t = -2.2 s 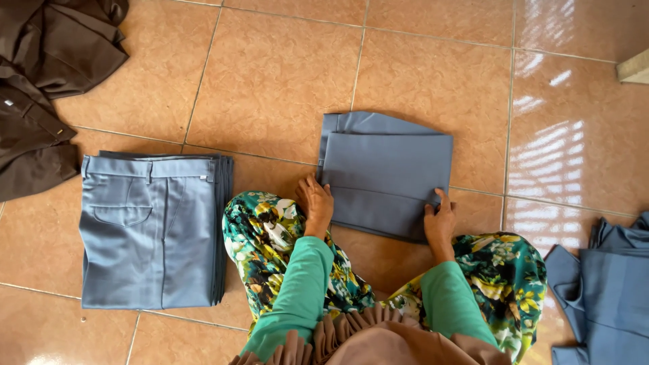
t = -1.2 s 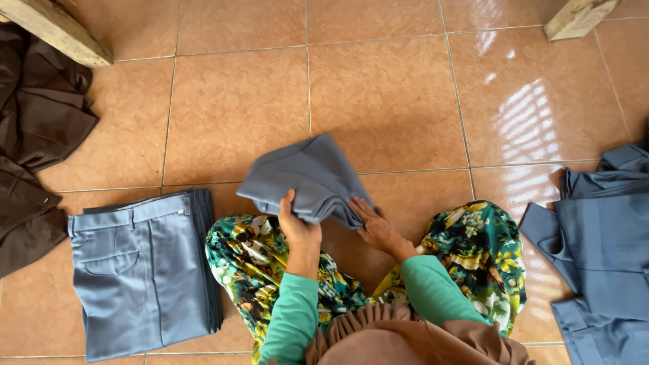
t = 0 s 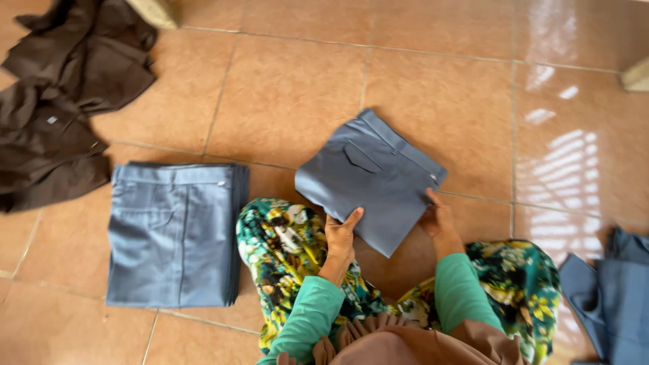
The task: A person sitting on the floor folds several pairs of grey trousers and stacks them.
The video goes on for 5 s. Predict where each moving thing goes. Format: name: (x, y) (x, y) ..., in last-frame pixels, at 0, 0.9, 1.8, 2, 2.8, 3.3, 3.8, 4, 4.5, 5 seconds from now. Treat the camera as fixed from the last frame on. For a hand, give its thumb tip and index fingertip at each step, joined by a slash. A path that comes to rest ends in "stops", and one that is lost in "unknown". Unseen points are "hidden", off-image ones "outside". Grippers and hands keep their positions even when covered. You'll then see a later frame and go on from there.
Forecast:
grey trousers: (370, 180) (189, 229) (182, 238) stops
left hand: (366, 210)/(345, 202) (170, 285)/(152, 289) (183, 291)/(143, 315) (183, 291)/(142, 311) (215, 212)/(191, 203) (257, 187)/(238, 170) (324, 177)/(310, 158) (348, 185)/(337, 164) (400, 198)/(395, 175) (466, 200)/(468, 175)
right hand: (429, 188)/(426, 194) (223, 180)/(232, 165) (220, 195)/(228, 171) (218, 197)/(227, 172) (218, 206)/(204, 185) (262, 180)/(257, 156) (330, 175)/(335, 150) (353, 181)/(362, 157) (409, 195)/(424, 175) (477, 193)/(497, 178)

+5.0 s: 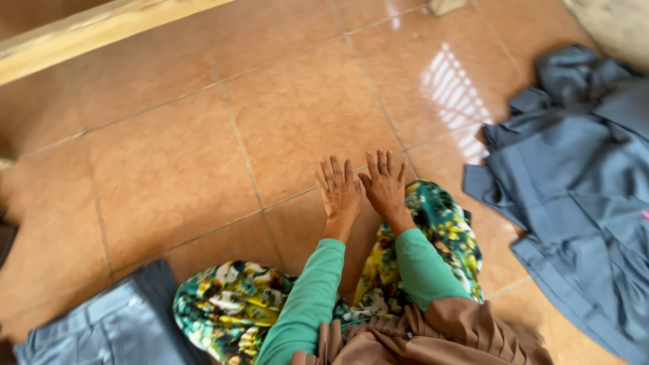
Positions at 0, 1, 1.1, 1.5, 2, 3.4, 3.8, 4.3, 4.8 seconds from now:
grey trousers: hidden (629, 160) (629, 160) (630, 154) (600, 147) (546, 174) (559, 188) (513, 175) (521, 169)
left hand: (357, 183)/(347, 161) (505, 222)/(513, 205) (505, 221)/(512, 206) (493, 194)/(482, 190) (478, 204)/(472, 193) (510, 182)/(503, 163) (477, 189)/(494, 161) (448, 150)/(454, 127) (482, 198)/(473, 195)
right hand: (360, 174)/(368, 153) (527, 210)/(545, 199) (535, 213)/(579, 205) (536, 213)/(547, 200) (558, 193)/(564, 194) (543, 208)/(570, 195) (490, 215)/(490, 199) (530, 229)/(538, 211) (588, 211)/(593, 201)

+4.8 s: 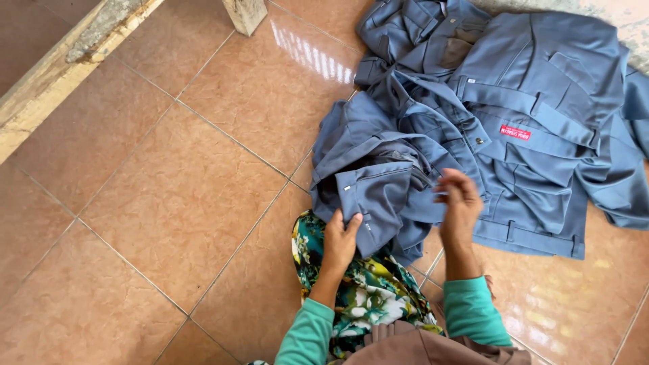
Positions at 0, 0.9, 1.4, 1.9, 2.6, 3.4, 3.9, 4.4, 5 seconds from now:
grey trousers: (373, 177) (355, 179) (354, 178) (365, 165) (325, 185) (311, 159) (279, 165) (233, 233) (191, 287)
left hand: (361, 216)/(356, 213) (355, 221)/(354, 225) (351, 222)/(354, 223) (345, 223)/(348, 222) (282, 194)/(285, 194) (257, 186)/(255, 181) (187, 236)/(194, 235) (152, 344)/(156, 350) (169, 358)/(198, 363)
right hand: (450, 181)/(448, 171) (377, 171)/(380, 123) (354, 224)/(342, 186) (374, 87)/(369, 69) (283, 195)/(292, 183) (282, 206)/(281, 189) (303, 205)/(303, 203) (245, 286)/(244, 280) (197, 334)/(198, 328)

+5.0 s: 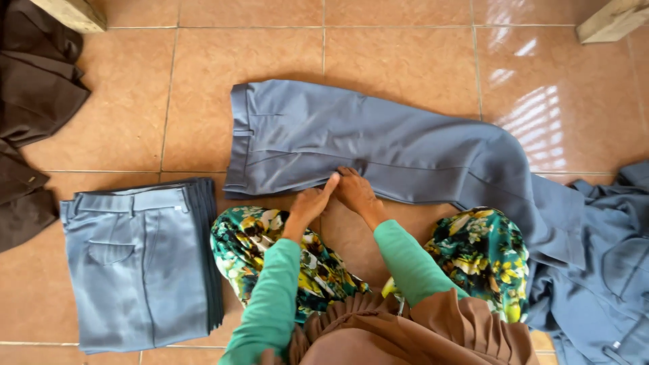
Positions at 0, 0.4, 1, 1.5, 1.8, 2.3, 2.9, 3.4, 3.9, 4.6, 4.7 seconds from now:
grey trousers: (396, 152) (377, 148) (327, 148) (302, 143) (302, 141) (313, 141) (310, 145) (309, 147) (352, 149) (384, 150) (374, 150)
left hand: (337, 177)/(326, 200) (272, 161)/(286, 166) (300, 166)/(302, 186) (219, 151)/(224, 159) (245, 161)/(218, 162) (320, 195)/(324, 182) (317, 190)/(317, 187) (314, 196)/(315, 190) (382, 186)/(377, 168) (454, 177)/(455, 169) (442, 163)/(440, 159)
right hand: (336, 182)/(336, 179) (346, 187)/(347, 187) (351, 192)/(345, 192) (365, 201)/(358, 193) (422, 182)/(424, 174) (447, 179)/(459, 172) (431, 184)/(448, 184) (427, 188)/(443, 187) (510, 164)/(509, 153) (500, 143)/(510, 113) (478, 144)/(487, 116)

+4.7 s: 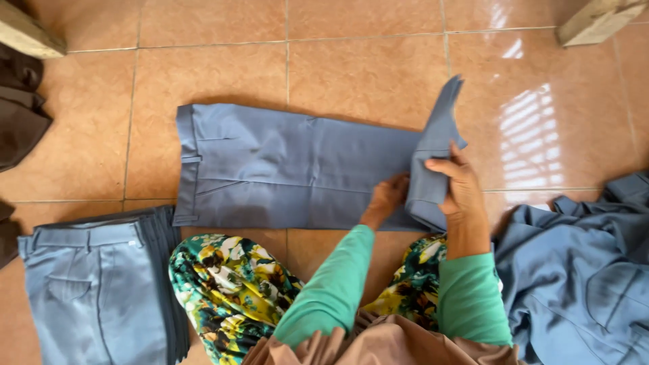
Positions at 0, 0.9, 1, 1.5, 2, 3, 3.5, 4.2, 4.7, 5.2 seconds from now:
grey trousers: (335, 172) (310, 170) (310, 173) (310, 173) (310, 173) (360, 190) (334, 187) (325, 188) stops
left hand: (410, 181)/(410, 176) (323, 178)/(312, 156) (344, 179)/(339, 158) (348, 172)/(336, 153) (352, 157)/(341, 135) (395, 234)/(389, 214) (313, 176)/(328, 177) (278, 197)/(269, 187) (328, 200)/(321, 183) (329, 180)/(321, 160)
right hand: (432, 170)/(442, 140) (358, 170)/(363, 154) (353, 172)/(359, 153) (412, 169)/(427, 155) (420, 157)/(433, 140) (451, 191)/(447, 174) (340, 199)/(348, 183) (359, 212)/(357, 197) (335, 206)/(335, 187) (335, 183)/(336, 165)

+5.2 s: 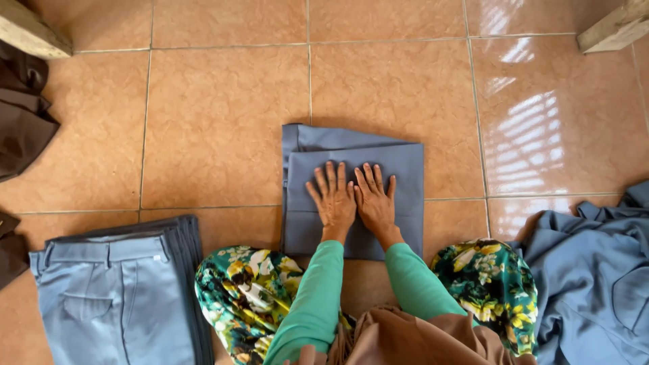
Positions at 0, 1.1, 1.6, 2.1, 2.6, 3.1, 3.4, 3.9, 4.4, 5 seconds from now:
grey trousers: (353, 195) (354, 188) (359, 202) (320, 234) (355, 183) (361, 180) (367, 190) (366, 187) (373, 181) (373, 181)
left hand: (350, 183)/(342, 163) (307, 203)/(285, 184) (318, 219)/(292, 216) (298, 254)/(274, 249) (371, 237)/(374, 257) (330, 220)/(330, 212) (326, 240)/(293, 228) (394, 242)/(386, 216) (396, 231)/(391, 205) (349, 178)/(346, 156)
right hand: (357, 187)/(358, 168) (388, 163)/(405, 138) (368, 264)/(377, 214) (378, 260)/(354, 231) (393, 227)/(389, 209) (400, 221)/(396, 209) (412, 223)/(434, 203) (422, 163)/(429, 165) (430, 166)/(445, 160) (409, 176)/(422, 159)

